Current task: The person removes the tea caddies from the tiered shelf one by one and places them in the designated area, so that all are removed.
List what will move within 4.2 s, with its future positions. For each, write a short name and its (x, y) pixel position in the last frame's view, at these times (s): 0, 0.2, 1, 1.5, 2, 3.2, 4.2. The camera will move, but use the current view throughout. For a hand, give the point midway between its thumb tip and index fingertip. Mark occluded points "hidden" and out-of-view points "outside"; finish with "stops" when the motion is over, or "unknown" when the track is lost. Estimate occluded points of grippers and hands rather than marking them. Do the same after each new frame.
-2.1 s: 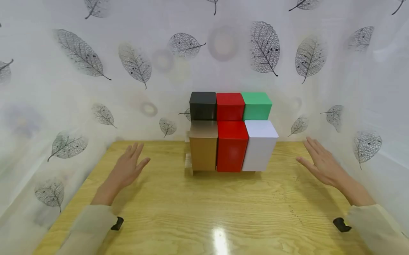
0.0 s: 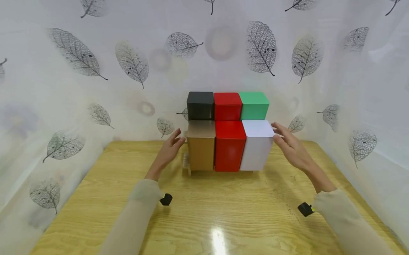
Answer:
white tea caddy: (257, 145) (257, 145) (257, 144) (257, 144) (260, 147) (283, 167) (278, 181)
right hand: (273, 129) (272, 129) (268, 128) (268, 129) (271, 133) (296, 154) (291, 168)

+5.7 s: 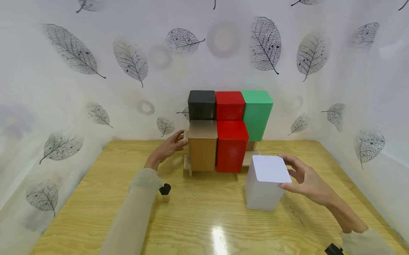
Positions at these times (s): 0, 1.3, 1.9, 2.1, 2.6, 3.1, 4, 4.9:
red tea caddy: (232, 147) (232, 147) (232, 147) (232, 147) (232, 147) (231, 147) (233, 149) (241, 154)
right hand: (280, 171) (283, 160) (264, 134) (258, 131) (248, 129) (244, 130) (244, 136) (254, 140)

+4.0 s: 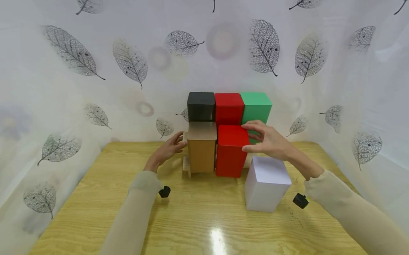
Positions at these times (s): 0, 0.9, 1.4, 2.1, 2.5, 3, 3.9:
red tea caddy: (232, 150) (240, 156) (240, 165) (236, 174) (234, 176) (237, 182) (240, 183)
right hand: (243, 138) (254, 141) (253, 151) (245, 161) (242, 164) (244, 170) (248, 171)

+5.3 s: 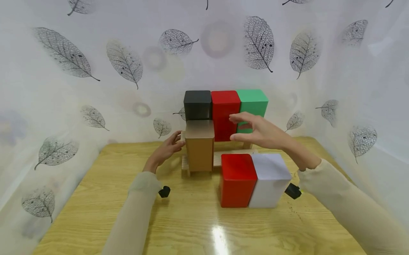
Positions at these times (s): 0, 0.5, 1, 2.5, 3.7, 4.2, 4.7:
gold tea caddy: (199, 145) (199, 145) (199, 145) (199, 147) (203, 148) (206, 156) (205, 167)
right hand: (231, 128) (221, 123) (212, 126) (209, 135) (213, 134) (216, 142) (215, 152)

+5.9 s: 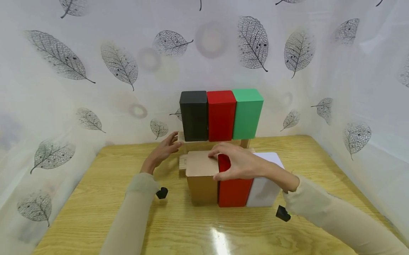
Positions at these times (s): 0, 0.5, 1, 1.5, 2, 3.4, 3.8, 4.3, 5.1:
green tea caddy: (247, 113) (247, 113) (247, 113) (247, 113) (247, 113) (247, 113) (247, 113) (250, 114) (276, 120)
right hand: (211, 168) (212, 171) (213, 167) (234, 142) (263, 116) (256, 95) (255, 95) (260, 95) (290, 102)

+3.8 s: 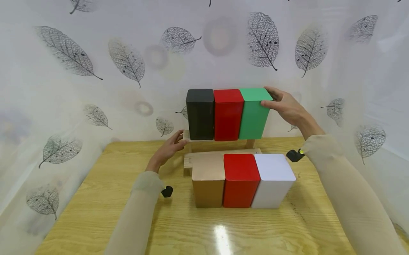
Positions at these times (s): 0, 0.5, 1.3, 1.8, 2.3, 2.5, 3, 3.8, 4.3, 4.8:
green tea caddy: (255, 113) (259, 114) (286, 121) (301, 136) (313, 149) (317, 157) (323, 181) (324, 209) (299, 213) (290, 211)
right hand: (264, 94) (269, 94) (300, 102) (316, 117) (329, 130) (333, 137) (334, 162) (337, 194) (314, 206) (305, 203)

